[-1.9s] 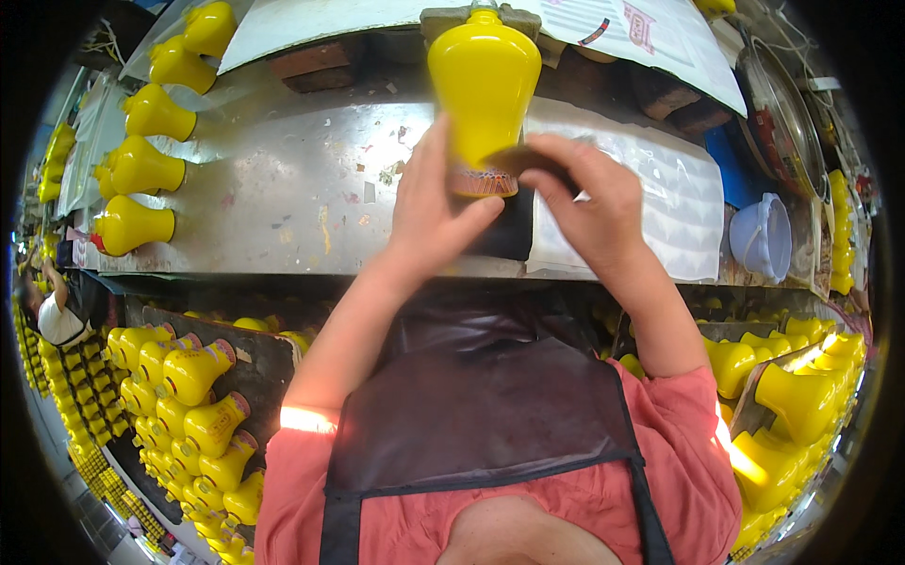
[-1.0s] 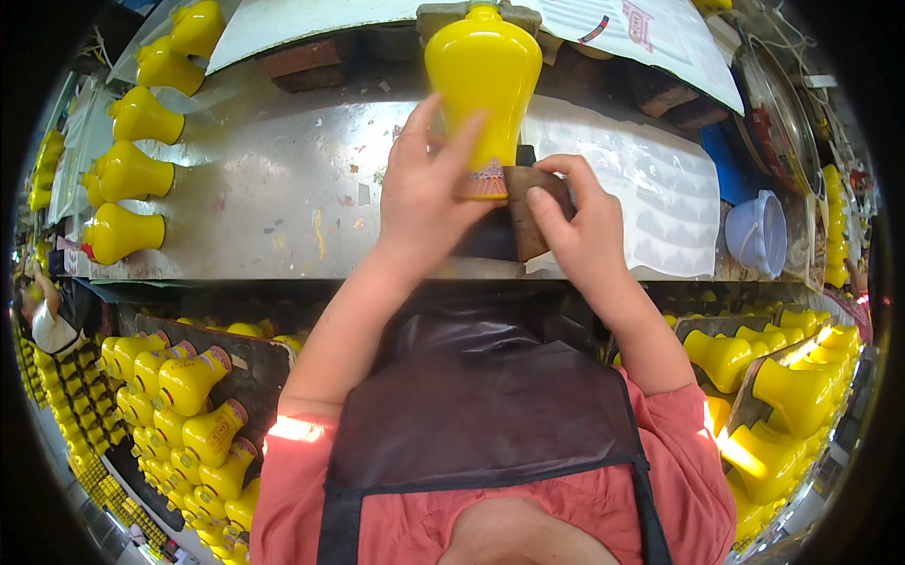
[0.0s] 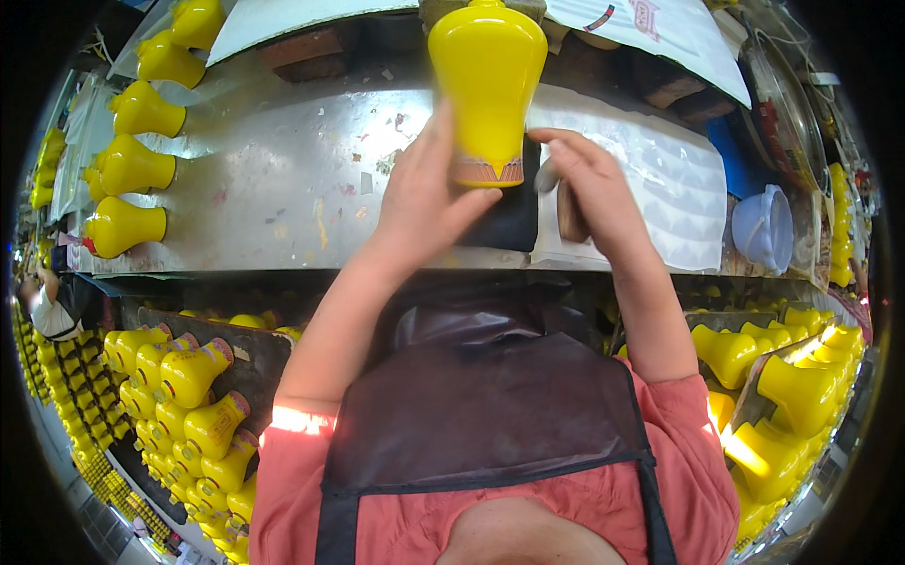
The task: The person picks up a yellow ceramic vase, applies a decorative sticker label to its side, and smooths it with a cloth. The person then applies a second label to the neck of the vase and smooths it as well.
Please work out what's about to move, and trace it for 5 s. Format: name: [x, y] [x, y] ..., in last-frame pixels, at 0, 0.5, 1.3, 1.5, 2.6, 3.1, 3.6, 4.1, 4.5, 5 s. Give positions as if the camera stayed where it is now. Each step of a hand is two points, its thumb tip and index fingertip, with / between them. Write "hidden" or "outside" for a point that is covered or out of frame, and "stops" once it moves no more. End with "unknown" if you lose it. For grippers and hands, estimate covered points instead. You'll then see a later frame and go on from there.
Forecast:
brown flat scraper: [570, 212] [550, 234] [559, 226] [557, 145] [523, 147] [484, 205] [535, 150] [532, 162] [484, 176] [528, 202]
left hand: [488, 184]/[451, 97] [478, 159]/[440, 98] [494, 176]/[454, 100] [499, 176]/[456, 100] [494, 181]/[456, 93] [488, 183]/[454, 92] [486, 175]/[451, 88] [481, 174]/[448, 93] [487, 173]/[464, 105] [488, 171]/[484, 98]
right hand: [546, 145]/[532, 135] [499, 165]/[506, 128] [507, 158]/[519, 126] [552, 125]/[544, 110] [546, 162]/[537, 129] [527, 200]/[508, 190] [546, 163]/[549, 137] [539, 179]/[541, 166] [512, 209]/[497, 186] [533, 180]/[543, 159]

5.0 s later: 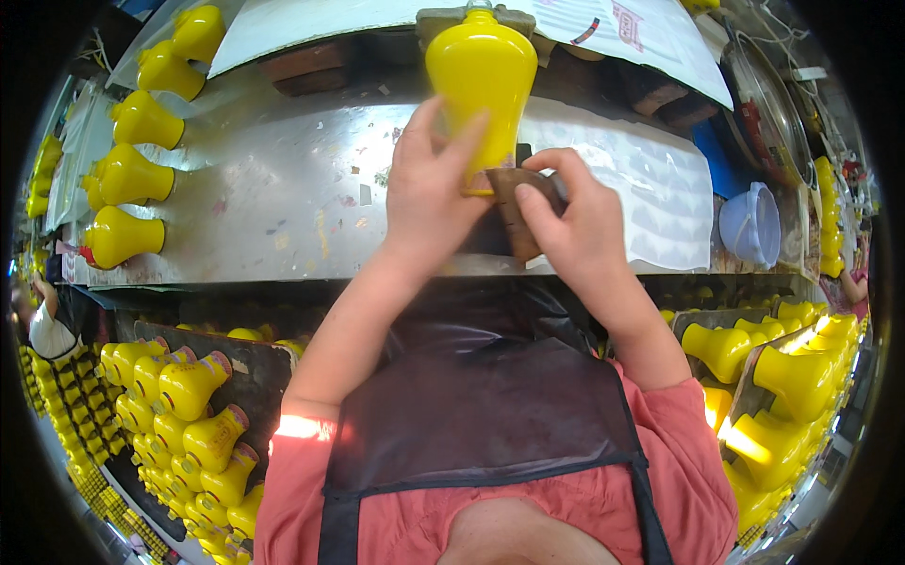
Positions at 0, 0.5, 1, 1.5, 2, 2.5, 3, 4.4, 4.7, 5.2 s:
yellow ceramic vase: [481, 100] [479, 99] [477, 97] [469, 97] [456, 92] [454, 87] [462, 86] [481, 101] stops
brown flat scraper: [522, 209] [517, 217] [532, 205] [505, 162] [503, 150] [493, 138] [503, 195] [512, 190] [495, 170] [579, 145]
left hand: [482, 181]/[478, 111] [469, 176]/[464, 101] [475, 180]/[458, 94] [472, 189]/[430, 94] [445, 161]/[415, 99] [399, 157]/[427, 114] [451, 153]/[448, 110] [479, 155]/[440, 86] [457, 144]/[443, 95] [442, 95]/[419, 58]
right hand: [526, 188]/[535, 167] [525, 195]/[527, 181] [532, 184]/[538, 164] [509, 142]/[509, 121] [512, 125]/[507, 93] [496, 124]/[503, 91] [497, 198]/[525, 177] [516, 200]/[524, 186] [513, 201]/[501, 189] [463, 227]/[448, 217]

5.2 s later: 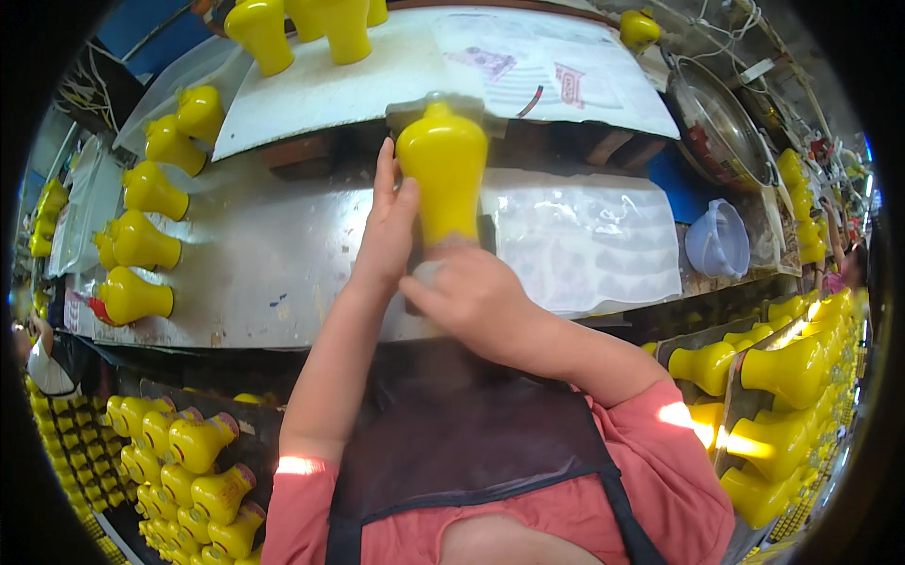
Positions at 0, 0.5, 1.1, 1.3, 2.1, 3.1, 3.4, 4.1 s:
brown flat scraper: [532, 208] [584, 185] [595, 166] [603, 181] [555, 305] [512, 191] [500, 175] [526, 174]
decal label with red calligraphy: [570, 85] [570, 85] [583, 93] [580, 107] [502, 242] [450, 161] stops
left hand: [413, 180]/[392, 146] [439, 204]/[413, 165] [434, 211]/[402, 171] [429, 199]/[387, 155] [482, 248]/[481, 235] [447, 183]/[398, 149] [463, 199]/[398, 153] [461, 191]/[401, 129]
right hand: [438, 293]/[424, 286] [587, 132]/[583, 126] [588, 129]/[588, 118] [592, 125]/[585, 121] [516, 247]/[506, 179] [458, 141]/[460, 141] [459, 117]/[460, 119] [490, 106]/[471, 94]

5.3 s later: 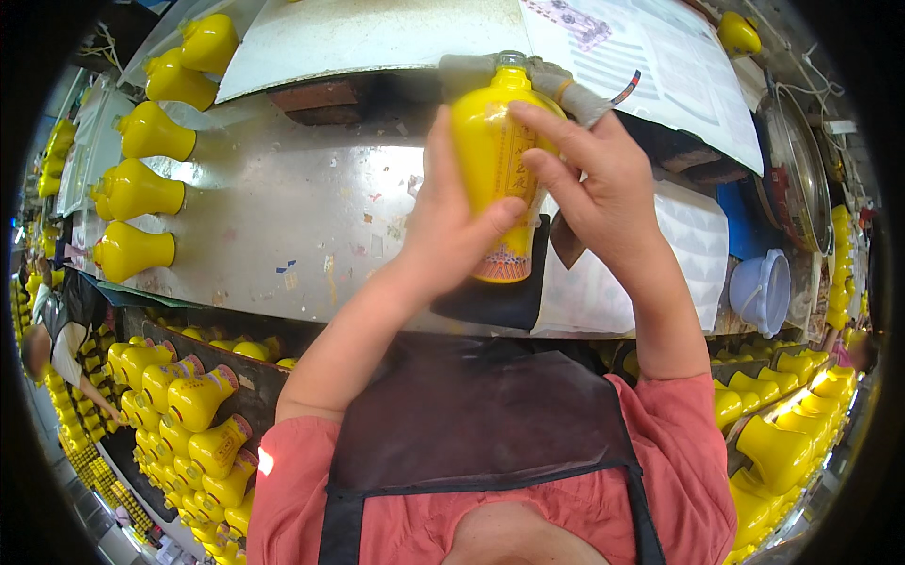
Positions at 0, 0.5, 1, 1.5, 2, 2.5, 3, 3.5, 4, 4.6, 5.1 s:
brown flat scraper: [567, 237] [550, 277] [554, 278] [548, 284] [544, 288] [554, 280] [543, 255] [566, 243] [574, 274] [548, 285] [575, 261]
left hand: [517, 204]/[437, 115] [483, 193]/[438, 117] [488, 195]/[443, 125] [486, 189]/[443, 124] [500, 190]/[440, 115] [496, 188]/[449, 103] [520, 182]/[503, 100] [521, 193]/[496, 96] [477, 184]/[440, 116] [493, 202]/[443, 128] [503, 212]/[444, 128]
right hand: [526, 161]/[522, 95] [525, 203]/[568, 124] [530, 197]/[565, 127] [522, 198]/[564, 129] [525, 191]/[568, 130] [527, 191]/[568, 133] [523, 165]/[559, 104] [533, 161]/[519, 104] [548, 181]/[566, 118] [522, 211]/[565, 135] [583, 164]/[573, 141]

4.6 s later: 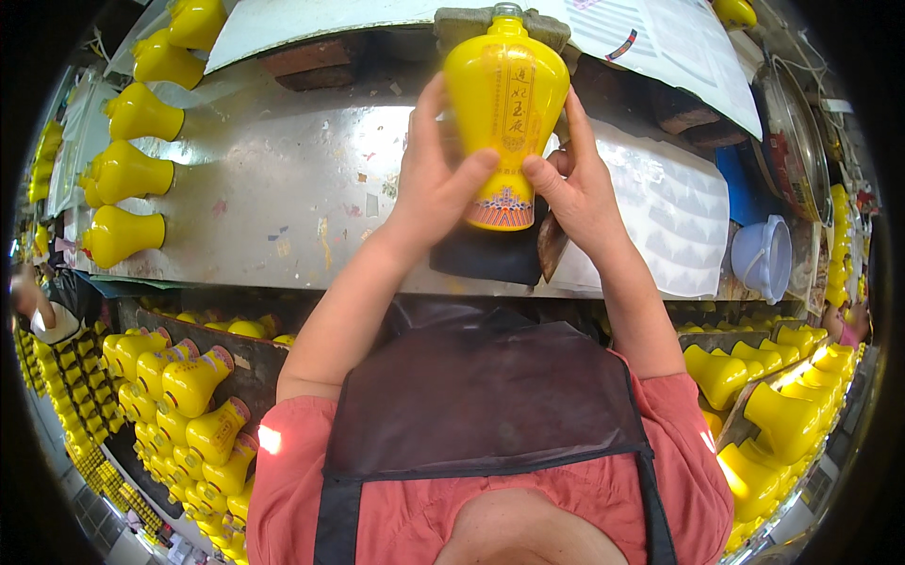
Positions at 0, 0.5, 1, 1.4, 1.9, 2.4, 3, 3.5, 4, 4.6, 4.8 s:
brown flat scraper: [552, 240] [578, 216] [544, 80] [562, 191] [554, 226] [575, 150] [585, 95] [558, 183] [563, 181] stops
left hand: [492, 153]/[438, 83] [503, 163]/[440, 84] [488, 160]/[441, 84] [472, 153]/[436, 93] [471, 155]/[444, 94] [485, 166]/[446, 92] [508, 69]/[479, 38] [487, 55]/[489, 46] [488, 49]/[486, 49] [488, 58]/[485, 45] [497, 72]/[488, 46]
right hand: [523, 163]/[563, 90] [583, 117]/[571, 97] [558, 113]/[542, 80] [570, 174]/[560, 145] [534, 164]/[538, 115] [575, 143]/[580, 113] [590, 60]/[582, 41] [526, 111]/[526, 57] [521, 116]/[528, 63] [530, 120]/[533, 58] [529, 117]/[533, 55]

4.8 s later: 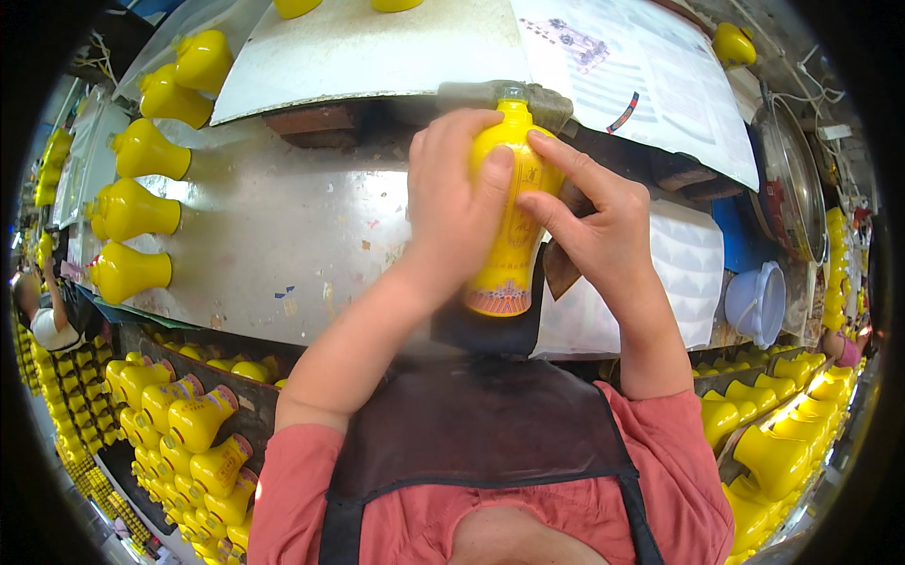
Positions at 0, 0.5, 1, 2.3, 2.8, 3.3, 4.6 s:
brown flat scraper: [561, 267] [596, 138] [536, 114] [565, 154] [558, 111] [527, 275] [560, 295]
decal label with red calligraphy: [523, 192] [526, 192] [520, 203] [516, 201] [521, 196] [504, 196] [513, 183]
left hand: [499, 154]/[490, 121] [507, 175]/[479, 113] [521, 153]/[489, 99] [509, 122]/[502, 112] [504, 130]/[499, 115] [468, 138]/[471, 108] [470, 239]/[449, 173]
right hand: [528, 198]/[535, 135] [599, 121]/[584, 96] [541, 109]/[541, 76] [560, 130]/[585, 110] [557, 103]/[557, 79] [550, 292]/[547, 290] [544, 227]/[549, 177]

